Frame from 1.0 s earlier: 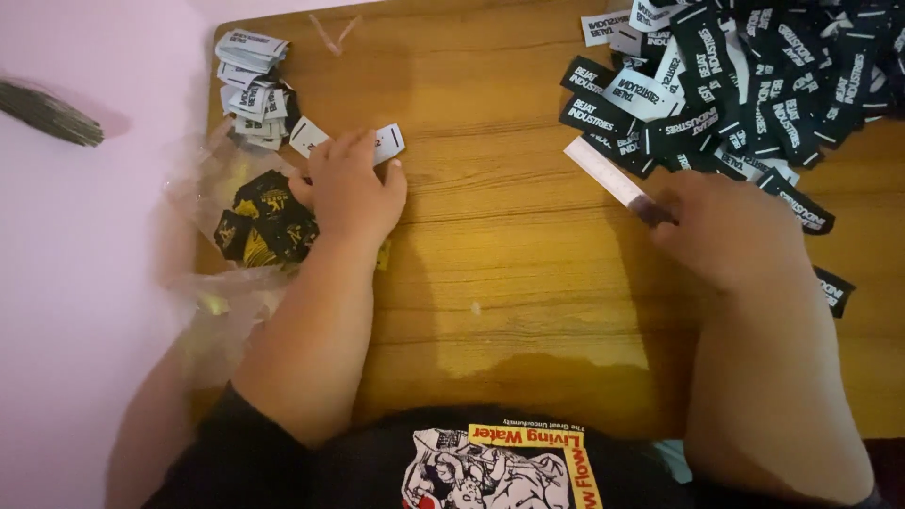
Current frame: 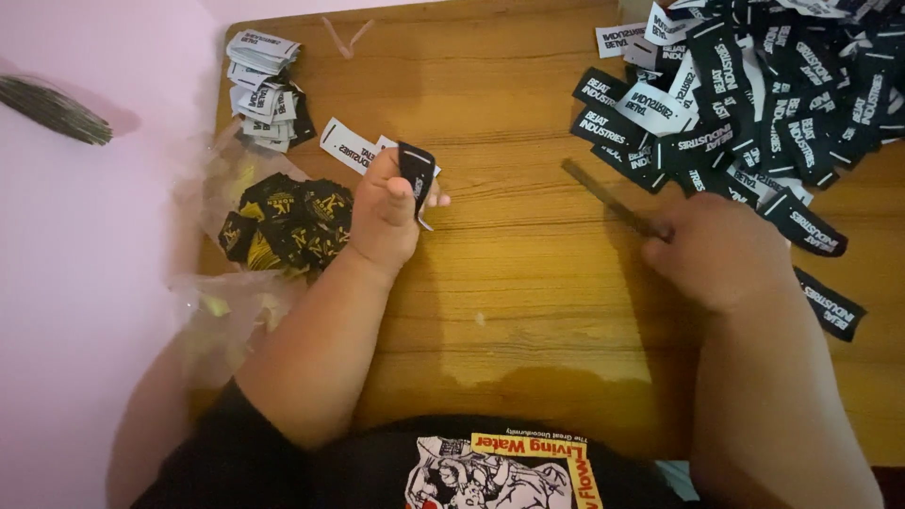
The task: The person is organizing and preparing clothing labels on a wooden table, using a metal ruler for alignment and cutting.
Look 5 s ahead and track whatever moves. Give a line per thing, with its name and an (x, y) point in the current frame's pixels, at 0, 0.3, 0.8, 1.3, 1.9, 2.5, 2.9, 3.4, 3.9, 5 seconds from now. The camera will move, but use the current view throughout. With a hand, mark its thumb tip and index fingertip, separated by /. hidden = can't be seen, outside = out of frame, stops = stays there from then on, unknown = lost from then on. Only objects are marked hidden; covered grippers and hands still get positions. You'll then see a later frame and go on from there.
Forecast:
metal ruler: (682, 246) (660, 203) (634, 225) (625, 223) (624, 223) (624, 223) (623, 224) (624, 225) (630, 211) (602, 222)
black clothing label with white lettering: (416, 177) (454, 196) (484, 211) (483, 214) (482, 216) (483, 219) (483, 219) (483, 219) (467, 204) (462, 195)
left hand: (403, 184)/(430, 172) (449, 178)/(463, 188) (473, 216)/(499, 199) (479, 204)/(492, 222) (481, 205)/(495, 219) (481, 204)/(489, 227) (482, 205)/(492, 224) (483, 206)/(489, 226) (475, 201)/(462, 189) (452, 181)/(450, 180)
right hand: (655, 238)/(664, 233) (645, 208)/(644, 190) (590, 222)/(598, 199) (578, 219)/(593, 207) (579, 219)/(597, 211) (581, 220)/(593, 206) (581, 221)/(594, 208) (581, 222)/(593, 208) (598, 211)/(608, 200) (571, 215)/(594, 190)

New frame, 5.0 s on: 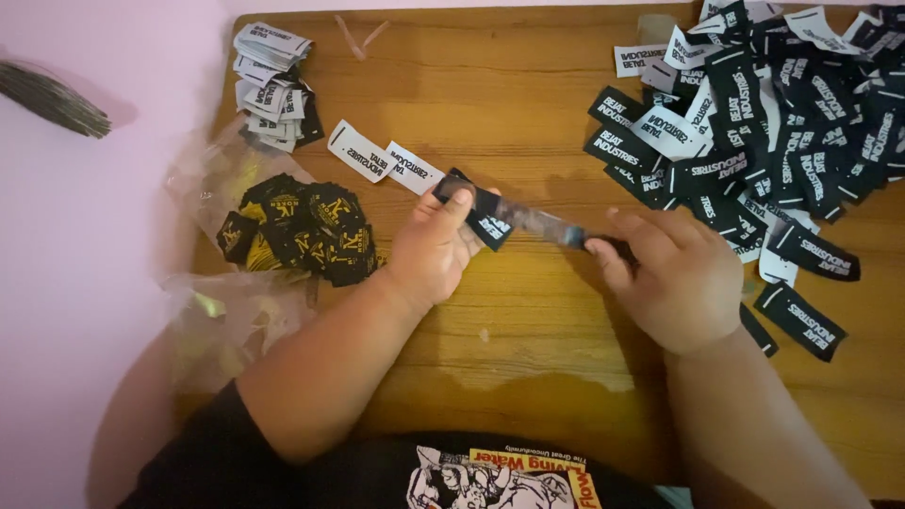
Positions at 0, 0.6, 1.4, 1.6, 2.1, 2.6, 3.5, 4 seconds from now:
metal ruler: (622, 249) (626, 257) (669, 264) (687, 291) (712, 269) (714, 265) (709, 258) (709, 251)
black clothing label with white lettering: (477, 211) (470, 210) (528, 253) (536, 254) (547, 248) (550, 247) stops
left hand: (468, 195)/(466, 194) (460, 196)/(454, 198) (515, 260)/(502, 243) (510, 252)/(500, 236) (505, 236)/(502, 229) (508, 233)/(501, 230) (512, 234)/(505, 223) (513, 234)/(507, 222)
right hand: (592, 240)/(616, 216) (553, 302)/(561, 264) (579, 269)/(556, 232) (566, 262)/(533, 268) (568, 254)/(563, 239) (587, 255)/(573, 232) (590, 252)/(580, 228) (594, 249)/(588, 229)

